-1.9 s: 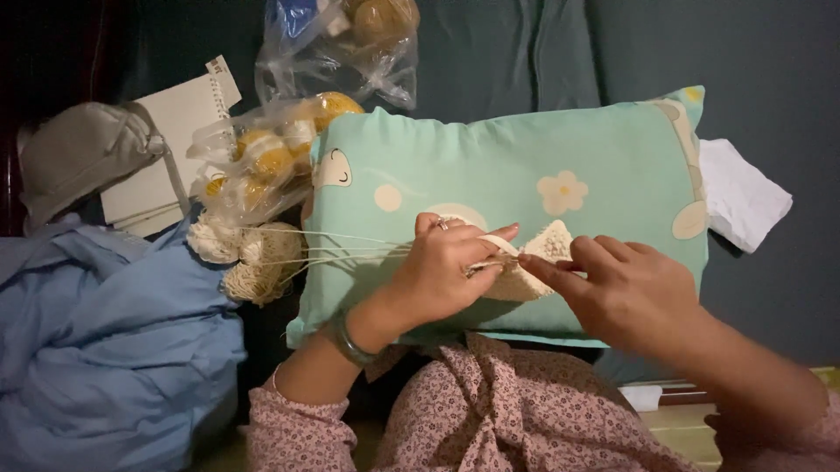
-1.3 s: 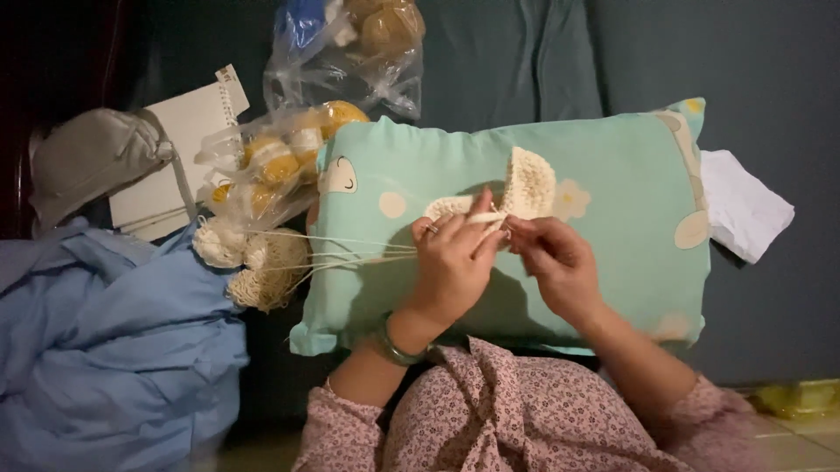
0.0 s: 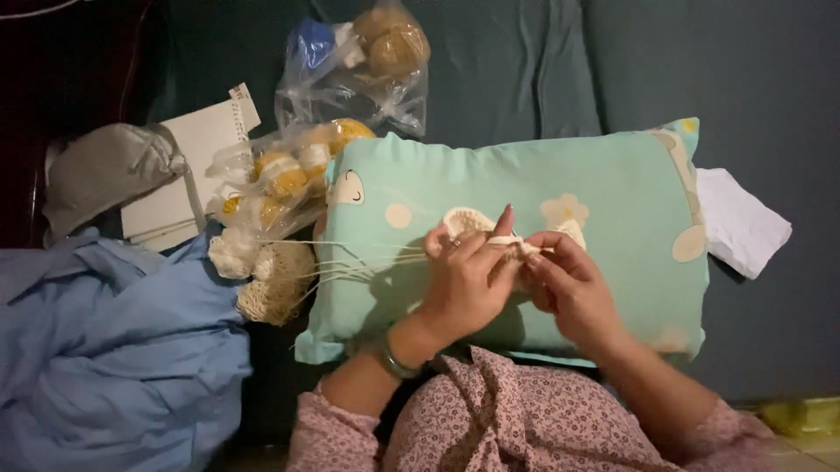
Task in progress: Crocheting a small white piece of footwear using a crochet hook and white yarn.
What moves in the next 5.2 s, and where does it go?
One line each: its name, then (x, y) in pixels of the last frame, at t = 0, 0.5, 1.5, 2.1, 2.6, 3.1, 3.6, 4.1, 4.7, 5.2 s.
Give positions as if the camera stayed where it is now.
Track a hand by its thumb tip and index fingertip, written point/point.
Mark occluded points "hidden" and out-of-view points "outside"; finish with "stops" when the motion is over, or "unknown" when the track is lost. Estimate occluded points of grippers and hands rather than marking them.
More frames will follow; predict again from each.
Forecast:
white crocheted footwear piece: (525, 244) (509, 297) (507, 323) (517, 299) (506, 316) (498, 317) (521, 296) (516, 279) (526, 219) (529, 243)
metal crochet hook: (538, 249) (522, 266) (538, 284) (540, 281) (543, 276) (547, 289) (515, 264) (506, 271) (514, 246) (530, 260)
left hand: (514, 256)/(518, 220) (496, 285)/(498, 273) (473, 296)/(483, 291) (522, 296)/(515, 281) (511, 303)/(499, 284) (502, 311)/(498, 296) (507, 288)/(502, 264) (495, 280)/(489, 273) (509, 249)/(503, 204) (508, 271)/(501, 254)
right hand: (535, 255)/(526, 242) (543, 270)/(529, 261) (561, 280)/(552, 278) (560, 288)/(553, 281) (563, 276)/(552, 272) (579, 292)/(565, 287) (550, 276)/(523, 260) (559, 276)/(521, 270) (528, 262)/(521, 249) (544, 266)/(536, 255)

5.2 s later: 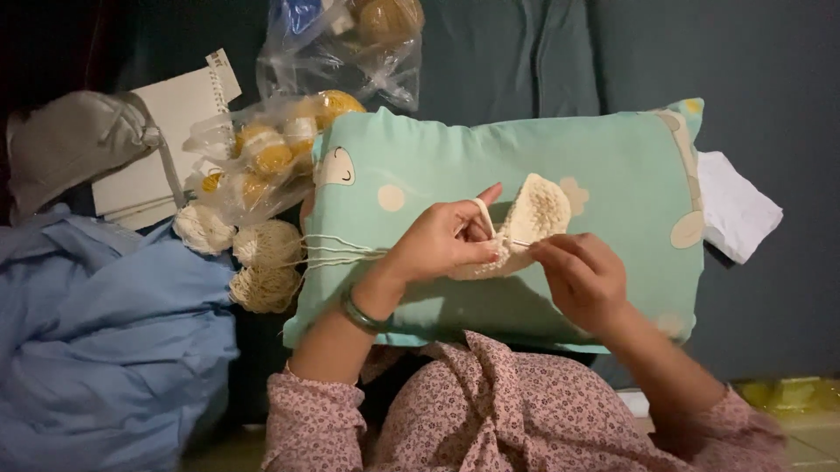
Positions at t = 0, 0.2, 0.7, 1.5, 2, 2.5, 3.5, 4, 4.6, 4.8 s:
white crocheted footwear piece: (525, 228) (527, 235) (540, 215) (499, 301) (515, 302) (506, 308) (526, 275) (524, 253) (544, 221) (546, 196)
metal crochet hook: (526, 245) (533, 250) (526, 236) (536, 262) (544, 269) (545, 259) (513, 240) (511, 254) (522, 242) (527, 233)
left hand: (503, 258)/(496, 240) (497, 259)/(493, 242) (518, 245)/(521, 191) (470, 276)/(485, 273) (510, 287)/(508, 265) (512, 280)/(502, 269) (513, 276)/(507, 249) (498, 265)/(500, 262) (524, 247)/(526, 233) (522, 245)/(517, 222)
right hand: (540, 251)/(532, 241) (558, 261)/(549, 253) (532, 246)/(533, 244) (557, 264)/(552, 266) (563, 273)/(562, 271) (572, 260)/(557, 259) (555, 256)/(521, 239) (564, 255)/(527, 253) (539, 252)/(525, 253) (536, 247)/(542, 231)

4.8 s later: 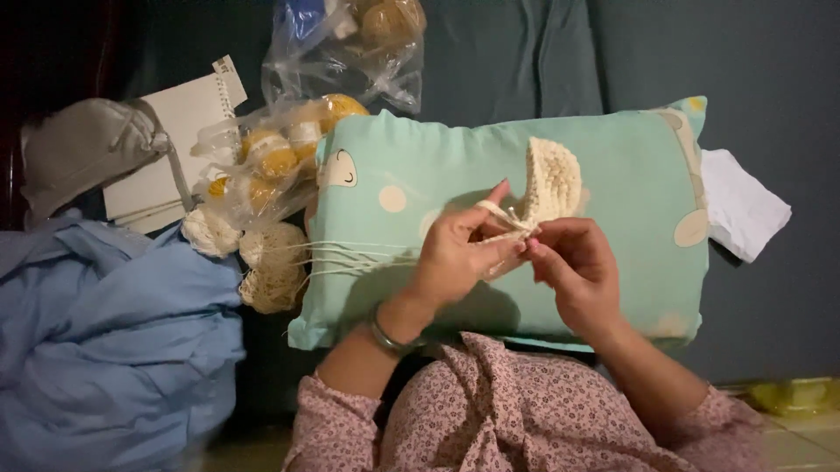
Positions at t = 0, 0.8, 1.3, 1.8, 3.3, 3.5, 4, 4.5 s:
white crocheted footwear piece: (545, 197) (550, 232) (550, 201) (512, 296) (502, 316) (510, 311) (514, 289) (519, 223)
metal crochet hook: (526, 233) (548, 257) (529, 245) (541, 262) (549, 275) (546, 268) (513, 265) (534, 254)
left hand: (520, 245)/(515, 223) (510, 241)/(548, 215) (521, 246)/(521, 220) (485, 280)/(488, 274) (503, 295)/(493, 278) (513, 285)/(499, 271) (492, 280)/(496, 271) (496, 244)/(515, 200)
right hand: (535, 248)/(540, 232) (566, 271)/(562, 262) (528, 261)/(537, 250) (557, 268)/(555, 265) (571, 267)/(566, 273) (566, 273)/(559, 261) (555, 263)/(527, 260) (559, 255)/(515, 240)

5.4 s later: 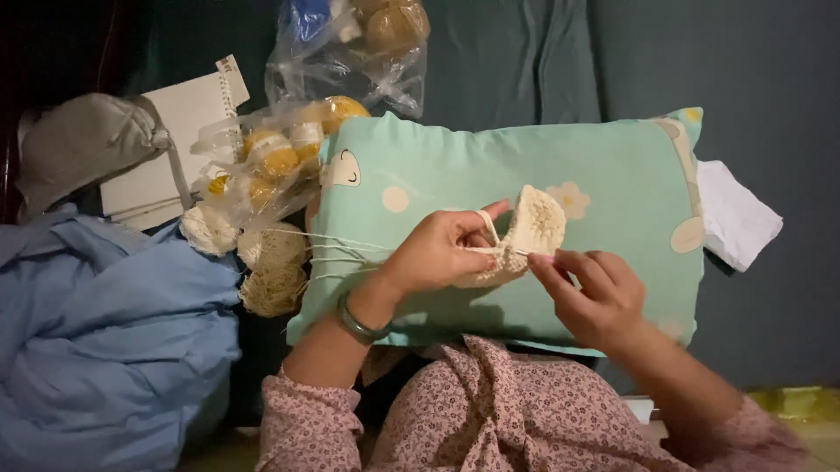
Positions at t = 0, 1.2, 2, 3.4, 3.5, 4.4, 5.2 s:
white crocheted footwear piece: (526, 233) (510, 292) (515, 305) (516, 277) (515, 277) (536, 203) (554, 236)
metal crochet hook: (532, 254) (542, 261) (543, 268) (520, 247) (512, 256) (524, 236) (556, 268)
left hand: (492, 266)/(495, 251) (489, 277)/(493, 272) (526, 283)/(513, 272) (503, 273)/(507, 260) (502, 269)/(505, 263) (525, 243)/(508, 189) (525, 255)/(531, 260)
right hand: (556, 263)/(531, 258) (563, 264)/(556, 262) (563, 280)/(558, 270) (555, 256)/(531, 241) (560, 252)/(527, 252) (543, 251)/(538, 242) (574, 278)/(569, 272)

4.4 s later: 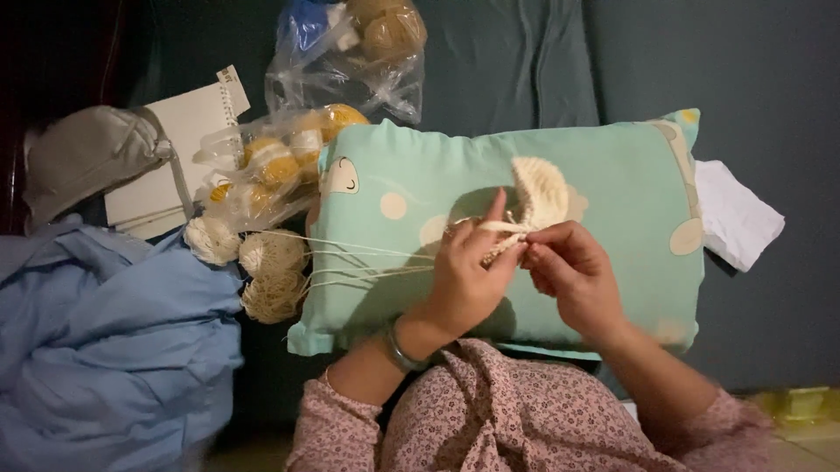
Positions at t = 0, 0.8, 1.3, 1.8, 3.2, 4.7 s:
white crocheted footwear piece: (533, 205) (551, 237) (548, 211) (504, 313) (510, 321) (494, 197)
metal crochet hook: (522, 237) (554, 269) (538, 247) (543, 272) (547, 275) (539, 249)
left hand: (523, 244)/(505, 191) (522, 257)/(528, 262) (511, 251)/(515, 236) (484, 289)/(492, 288) (502, 292)/(486, 285) (510, 236)/(541, 208)
right hand: (541, 252)/(536, 244) (571, 280)/(567, 273) (538, 259)/(547, 244) (565, 268)/(566, 278) (571, 275)/(566, 281) (553, 259)/(522, 242)

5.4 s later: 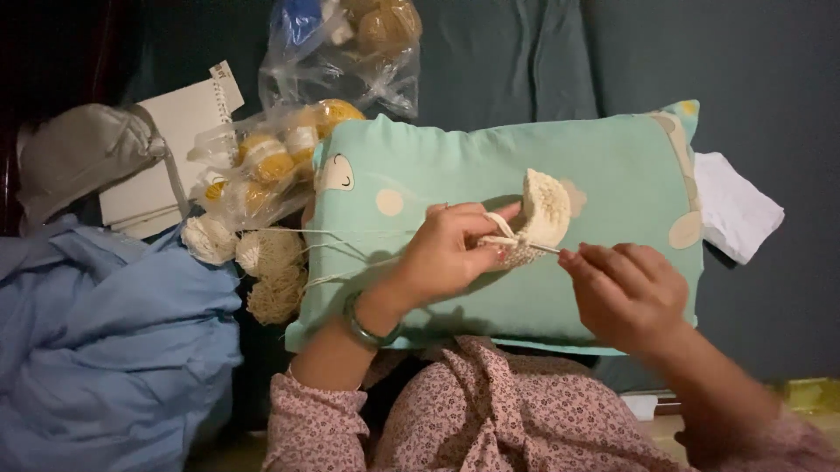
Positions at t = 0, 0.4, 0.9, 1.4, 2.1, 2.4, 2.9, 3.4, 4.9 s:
white crocheted footwear piece: (535, 223) (558, 224) (553, 214) (524, 272) (499, 326) (509, 320) (511, 318) (499, 319) (526, 232)
metal crochet hook: (549, 249) (551, 263) (532, 239) (541, 253) (568, 287) (559, 275) (557, 264) (558, 279) (556, 260)
left hand: (507, 256)/(504, 251) (524, 261)/(555, 227) (524, 241)/(527, 222) (498, 275)/(488, 262) (497, 303)/(501, 296) (528, 295)/(550, 269) (519, 291)/(519, 283) (503, 300)/(498, 294) (501, 259)/(537, 221)
right hand: (575, 262)/(567, 255) (571, 278)/(567, 267) (543, 255)/(545, 250) (557, 258)/(560, 254) (593, 276)/(610, 294) (581, 283)/(585, 278) (580, 267)/(582, 271) (589, 269)/(588, 281) (572, 261)/(534, 245)

